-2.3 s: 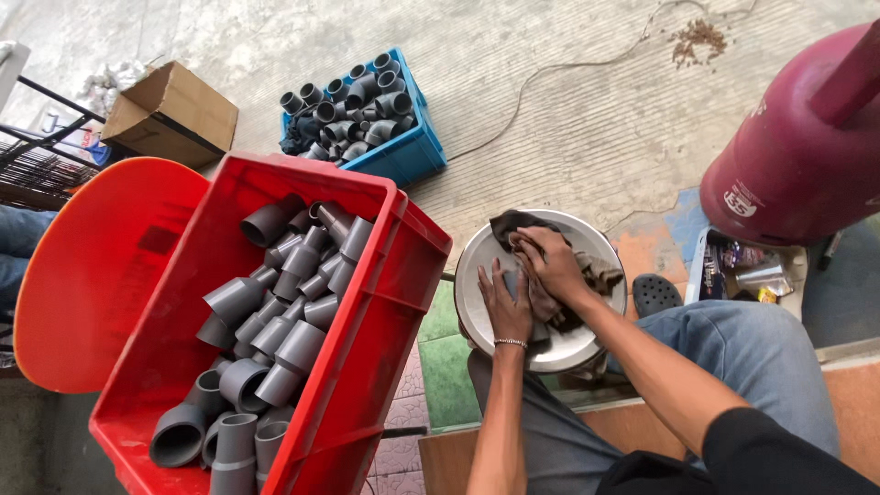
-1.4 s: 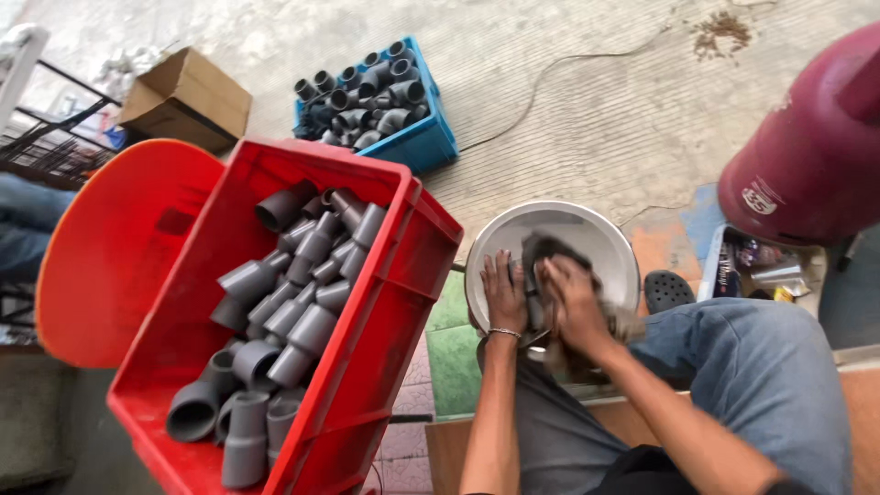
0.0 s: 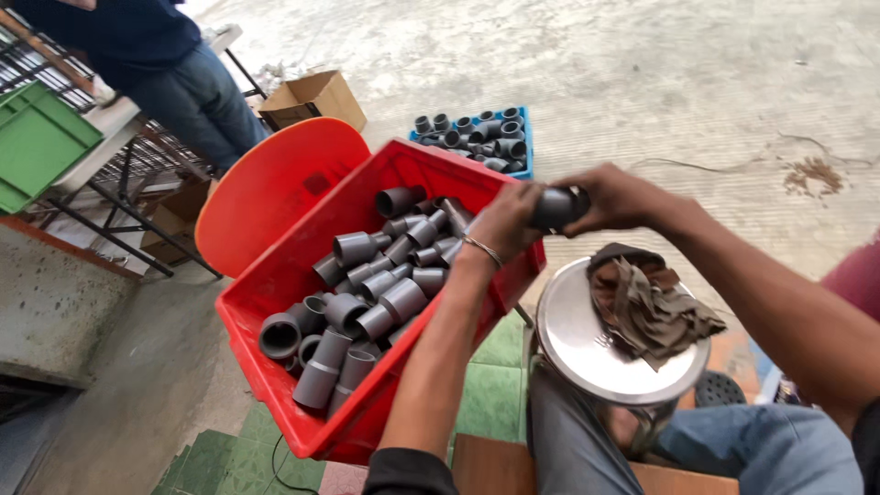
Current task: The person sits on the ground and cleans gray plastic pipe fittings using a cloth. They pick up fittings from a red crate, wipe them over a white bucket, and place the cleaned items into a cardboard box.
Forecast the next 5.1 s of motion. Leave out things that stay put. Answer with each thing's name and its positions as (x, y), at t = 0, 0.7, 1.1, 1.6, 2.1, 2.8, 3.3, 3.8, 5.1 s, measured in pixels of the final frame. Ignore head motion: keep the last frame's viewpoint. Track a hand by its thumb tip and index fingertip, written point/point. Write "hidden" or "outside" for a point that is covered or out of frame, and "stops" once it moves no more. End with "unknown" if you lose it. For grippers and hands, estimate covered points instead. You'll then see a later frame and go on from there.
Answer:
gray plastic pipe reducer: (553, 208) (398, 208) (398, 205) (410, 205) stops
left hand: (538, 236)/(547, 188) (403, 230)/(390, 200) (398, 221)/(387, 208) (520, 207)/(515, 194) (856, 314)/(840, 294) outside outside outside outside
right hand: (566, 236)/(550, 193) (413, 213)/(394, 197) (416, 217)/(401, 195) (527, 212)/(526, 194) (855, 325)/(867, 301) outside outside outside outside

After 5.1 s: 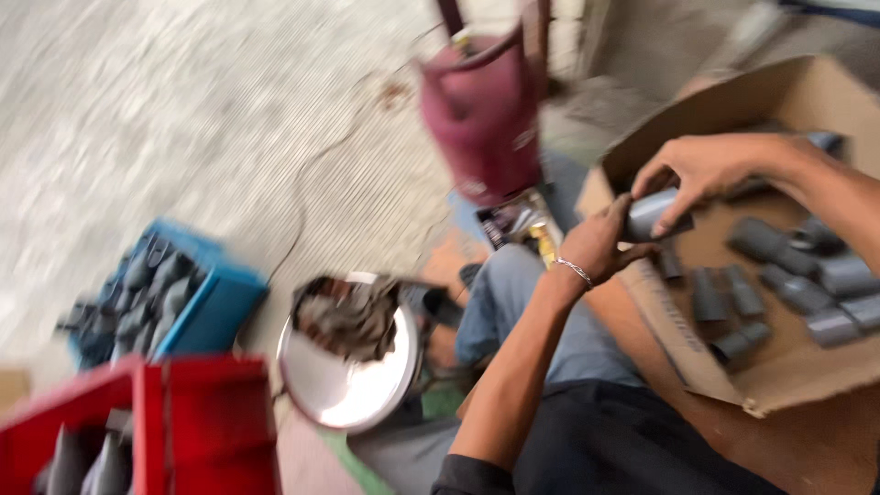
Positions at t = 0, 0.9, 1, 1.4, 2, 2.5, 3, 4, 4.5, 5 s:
brown cleaning cloth: (346, 315) (349, 330) (354, 329) (383, 312) (375, 335) (397, 354) (395, 355) (384, 339) (366, 320) (379, 322)
gray plastic pipe reducer: (652, 217) (339, 397) (335, 395) (334, 382) (335, 380) (329, 380) (329, 374) (327, 367) (345, 368) (344, 368)
left hand: (656, 250)/(633, 199) (354, 392)/(326, 401) (345, 388)/(323, 399) (338, 371)/(312, 370) (314, 380)/(314, 370) (311, 372)/(307, 367) (311, 371)/(315, 360) (315, 354)/(317, 355) (309, 360)/(309, 348) (315, 354)/(305, 341)
right hand: (659, 233)/(639, 208) (361, 383)/(305, 352) (358, 335)/(320, 345) (353, 325)/(355, 294) (345, 353)/(320, 338) (358, 381)/(340, 361) (350, 362)/(340, 361) (341, 352)/(336, 337) (320, 336)/(319, 324) (339, 346)/(336, 328)

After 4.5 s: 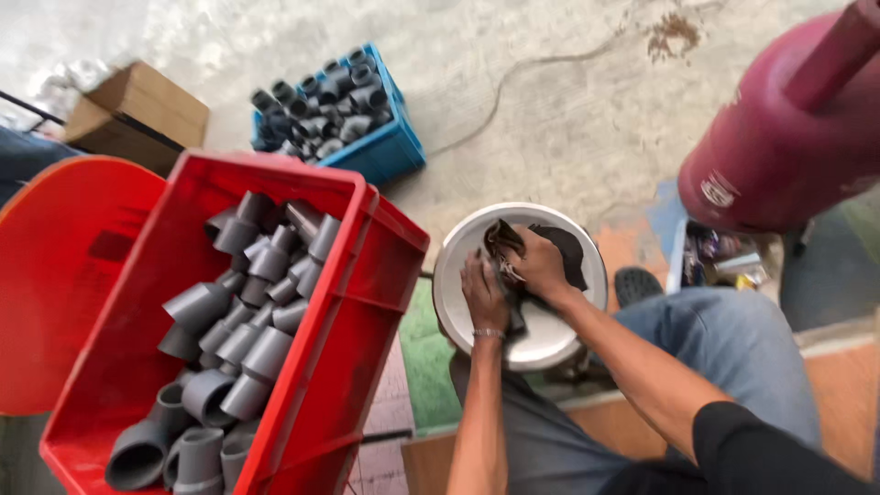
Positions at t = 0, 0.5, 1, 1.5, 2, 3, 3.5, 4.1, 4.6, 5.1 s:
brown cleaning cloth: (536, 256) (547, 268) (548, 303) (542, 290) (544, 295) (547, 255) (543, 256) (552, 254) (552, 319) (547, 287)
gray plastic pipe reducer: (506, 292) (502, 290) (487, 272) (494, 279) (491, 273) (509, 294) (508, 292) (518, 289) (505, 272) (498, 275)
left hand: (486, 263)/(486, 251) (489, 260)/(485, 241) (492, 252)/(473, 242) (477, 253)/(476, 249) (494, 252)/(485, 240) (491, 256)/(487, 238) (490, 251)/(489, 238) (506, 249)/(495, 233) (489, 245)/(475, 233) (482, 246)/(473, 234)
right hand: (501, 247)/(504, 234) (511, 267)/(519, 249) (514, 290)/(525, 278) (515, 285)/(520, 258) (519, 280)/(525, 264) (507, 244)/(522, 239) (503, 241)/(518, 235) (505, 245)/(516, 232) (511, 305)/(517, 289) (510, 274)/(516, 266)

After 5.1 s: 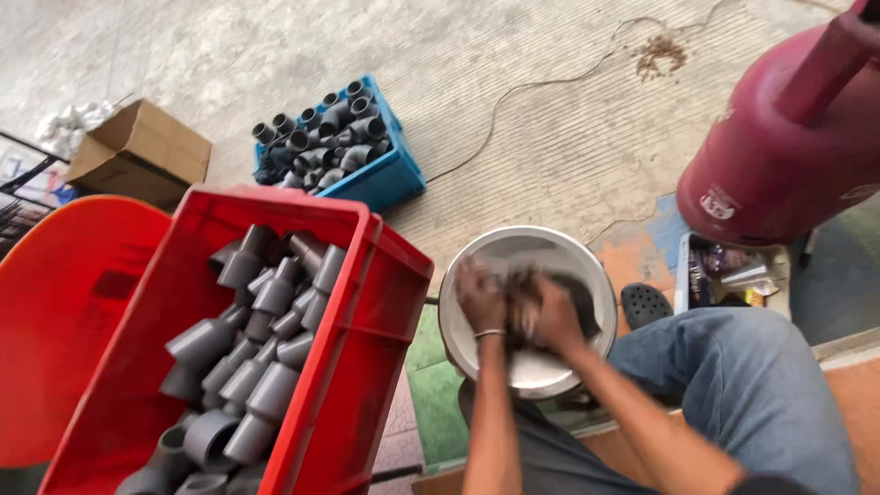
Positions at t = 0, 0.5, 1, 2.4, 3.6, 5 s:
brown cleaning cloth: (550, 305) (553, 312) (551, 334) (566, 343) (547, 332) (543, 276)
gray plastic pipe reducer: (500, 296) (503, 291) (504, 288) (510, 283) (513, 287) (523, 327)
left hand: (483, 267)/(473, 255) (497, 268)/(498, 255) (482, 260)/(477, 250) (490, 262)/(492, 249) (493, 260)/(490, 246) (511, 291)/(506, 274)
right hand: (512, 294)/(518, 285) (524, 296)/(537, 287) (512, 325)/(519, 308) (521, 286)/(528, 286) (520, 311)/(525, 300) (536, 269)/(549, 243)

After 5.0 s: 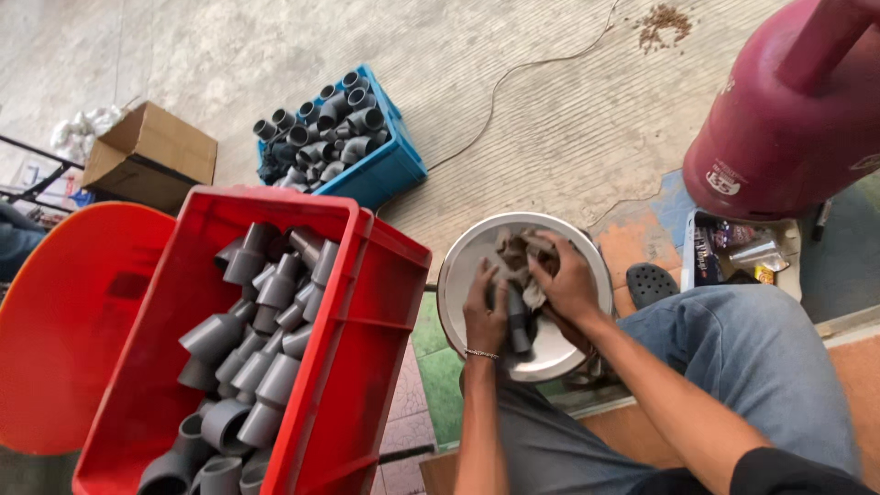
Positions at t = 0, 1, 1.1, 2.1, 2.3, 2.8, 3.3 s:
brown cleaning cloth: (533, 264) (539, 285) (541, 288) (551, 297) (550, 310) (544, 319) (545, 307)
gray plastic pipe reducer: (516, 316) (508, 312) (500, 304) (507, 289) (505, 284) (504, 290) (508, 292)
left hand: (503, 281)/(497, 264) (491, 287)/(492, 300) (487, 281)/(489, 292) (492, 271)/(495, 290) (487, 267)/(491, 282) (492, 274)/(494, 287) (492, 274)/(492, 289)
right hand: (526, 257)/(538, 230) (513, 279)/(514, 260) (521, 315)/(511, 300) (507, 265)/(509, 239) (543, 325)/(519, 284) (540, 328)/(518, 293) (513, 278)/(505, 244)

